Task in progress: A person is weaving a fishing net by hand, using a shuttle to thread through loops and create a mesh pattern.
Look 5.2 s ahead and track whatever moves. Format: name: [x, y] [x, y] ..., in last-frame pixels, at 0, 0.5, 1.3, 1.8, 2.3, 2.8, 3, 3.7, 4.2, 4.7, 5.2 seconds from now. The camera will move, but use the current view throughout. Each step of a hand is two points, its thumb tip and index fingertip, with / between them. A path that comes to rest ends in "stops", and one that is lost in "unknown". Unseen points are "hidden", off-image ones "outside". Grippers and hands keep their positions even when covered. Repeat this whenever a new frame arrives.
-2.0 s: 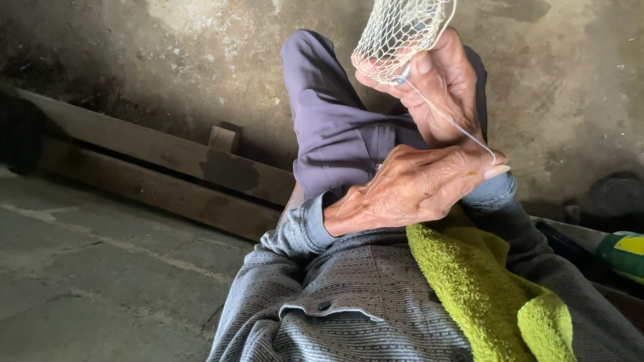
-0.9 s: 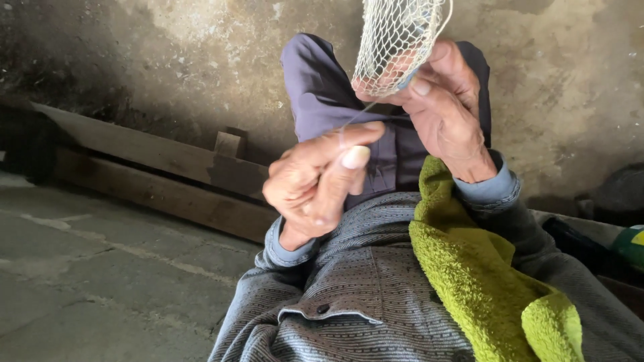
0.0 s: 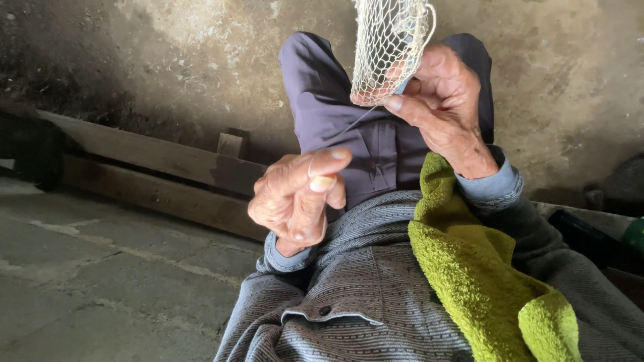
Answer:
white mesh fishing net: [389, 50] [385, 47] [385, 48] [390, 43] [396, 42] [385, 41] [382, 41] [398, 39] [405, 38] stops
orange-tipped netting shuttle with twine: hidden hidden hidden hidden [330, 79] [314, 82] [313, 82] [343, 108] [380, 144] [388, 113] [397, 99]
left hand: [319, 183]/[332, 158] [345, 199]/[348, 185] [431, 210]/[468, 170] [405, 189]/[407, 153] [380, 62]/[377, 58] [354, 52]/[352, 59] [349, 53]/[348, 59] [308, 62]/[345, 56] [386, 125]/[400, 124] [389, 115]/[410, 103] [395, 108]/[411, 92]
right hand: [388, 97]/[406, 68] [387, 99]/[398, 70] [395, 103]/[396, 63] [420, 76]/[405, 60] [419, 69]/[408, 52] [425, 57]/[415, 37] [426, 56]/[416, 36] [423, 53]/[416, 38] [434, 50]/[428, 39] [435, 49]/[426, 39] [433, 51]/[421, 43]

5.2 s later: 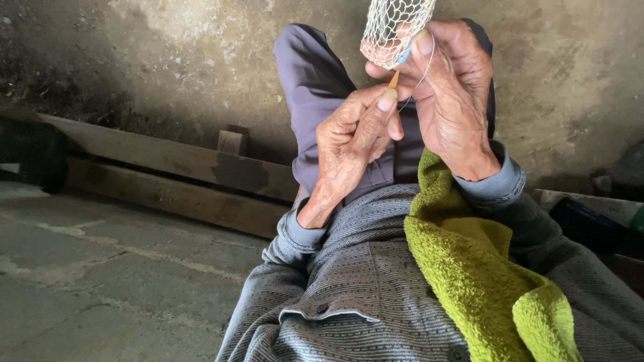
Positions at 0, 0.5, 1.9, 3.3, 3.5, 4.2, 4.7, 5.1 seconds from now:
orange-tipped netting shuttle with twine: [389, 95] [371, 91] [410, 150] [333, 58] [338, 57] [353, 113] [382, 122] [304, 108]
left hand: [387, 104]/[404, 87] [376, 99]/[390, 92] [446, 152]/[449, 133] [361, 45]/[359, 55] [367, 45]/[367, 47] [379, 103]/[391, 92] [433, 117]/[428, 103] [339, 85]/[336, 89]
right hand: [425, 44]/[412, 35] [424, 44]/[411, 32] [414, 59]/[409, 37] [424, 53]/[417, 36] [429, 50]/[418, 36] [430, 46]/[423, 39] [416, 61]/[423, 42] [415, 62]/[409, 41]

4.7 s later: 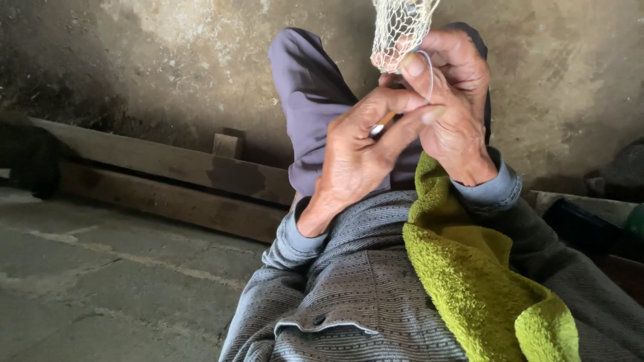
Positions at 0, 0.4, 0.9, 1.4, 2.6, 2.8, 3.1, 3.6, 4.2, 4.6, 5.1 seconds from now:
white mesh fishing net: [401, 32] [388, 34] [387, 40] [391, 37] [396, 41] [394, 40] [386, 39] stops
orange-tipped netting shuttle with twine: [378, 128] [300, 114] [288, 114] [285, 118] [292, 123] [311, 133] [361, 157] [371, 109] [372, 92] [374, 88] [374, 82]
left hand: [430, 122]/[425, 108] [334, 91]/[331, 94] [320, 92]/[319, 101] [318, 96]/[316, 102] [327, 103]/[323, 109] [356, 119]/[346, 121] [410, 147]/[412, 127] [368, 122]/[374, 122] [356, 103]/[360, 82] stops
right hand: [412, 66]/[419, 46] [411, 68]/[405, 46] [411, 66]/[404, 49] [412, 66]/[411, 47] [406, 78]/[412, 57] [401, 77]/[411, 58] [396, 75]/[399, 61] [403, 74]/[403, 56] [408, 75]/[406, 56] [410, 72]/[405, 56] [405, 70]/[403, 54]

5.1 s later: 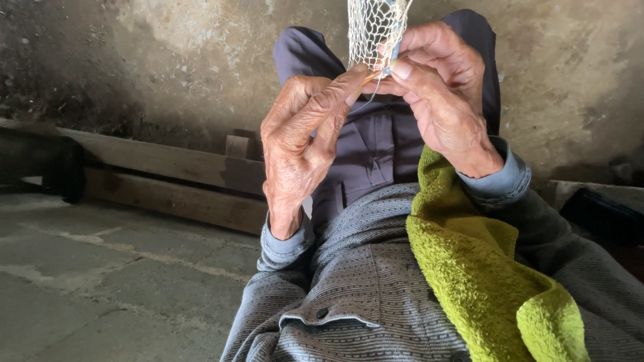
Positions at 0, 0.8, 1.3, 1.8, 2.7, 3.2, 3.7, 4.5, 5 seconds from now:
white mesh fishing net: [376, 33] [375, 35] [373, 36] [371, 36] [376, 9] [372, 7] [372, 25] [382, 26] [380, 22]
orange-tipped netting shuttle with twine: [366, 79] [365, 77] [367, 76] [345, 91] [346, 95] [346, 97] [402, 88] [472, 137] [369, 99]
left hand: [346, 100]/[349, 81] [349, 94]/[351, 69] [346, 90]/[358, 72] [360, 92]/[362, 75] [390, 72]/[385, 33] [387, 63]/[390, 43] [402, 128]/[375, 114] [473, 132]/[484, 128] [334, 97]/[339, 88]
right hand: [398, 66]/[396, 49] [398, 66]/[395, 50] [394, 68]/[388, 53] [396, 70]/[387, 54] [393, 74]/[387, 47] [384, 71]/[386, 56] [403, 68]/[387, 38] [428, 70]/[405, 35] [388, 58]/[397, 38]

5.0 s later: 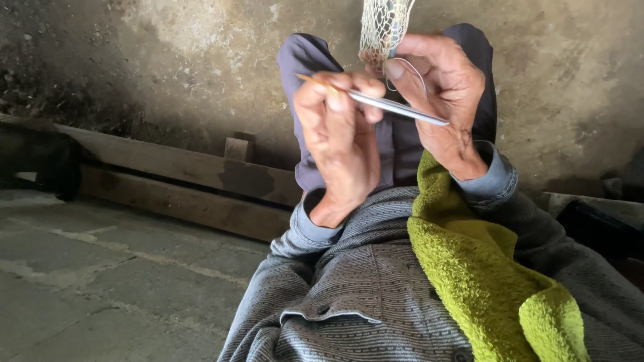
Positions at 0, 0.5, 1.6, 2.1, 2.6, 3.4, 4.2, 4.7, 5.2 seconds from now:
white mesh fishing net: [384, 30] [386, 34] [394, 35] [392, 34] [394, 29] stops
orange-tipped netting shuttle with twine: [372, 101] [374, 123] [392, 114] [386, 114] [394, 113] [393, 134] [354, 127] [320, 101] [316, 109]
left hand: [339, 97]/[344, 89] [347, 100]/[358, 95] [392, 113]/[395, 94] [386, 113]/[381, 96] [390, 114]/[377, 74] [384, 148]/[384, 139] [304, 140]/[302, 141] [263, 108]/[265, 100] [246, 130]/[247, 114]
right hand: [391, 65]/[400, 45] [396, 63]/[403, 41] [405, 58]/[405, 41] [403, 60]/[406, 44] [403, 59]/[406, 43] [408, 59]/[411, 42] stops

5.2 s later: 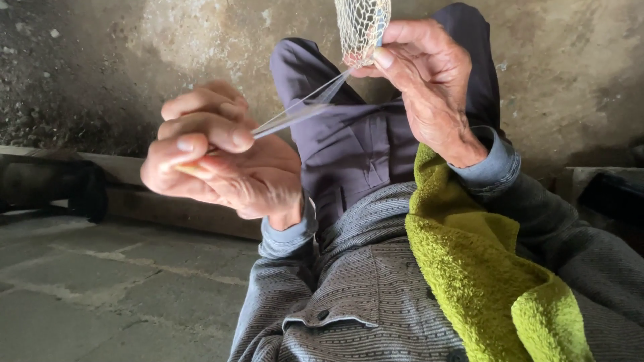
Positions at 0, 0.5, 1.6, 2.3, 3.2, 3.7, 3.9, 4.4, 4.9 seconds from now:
white mesh fishing net: [362, 31] [362, 37] [366, 37] [362, 41] [365, 43] stops
orange-tipped netting shuttle with twine: [270, 129] [277, 120] [338, 120] [305, 124] [316, 126] [315, 127] [319, 123] [310, 120] [314, 121]
left hand: [201, 159]/[200, 144] [203, 166]/[187, 154] [368, 102]/[359, 85] [344, 91]/[337, 83] [351, 86]/[355, 78] [356, 87]/[357, 73] [359, 86]/[360, 75] [353, 87]/[352, 83] [344, 87]/[345, 83]

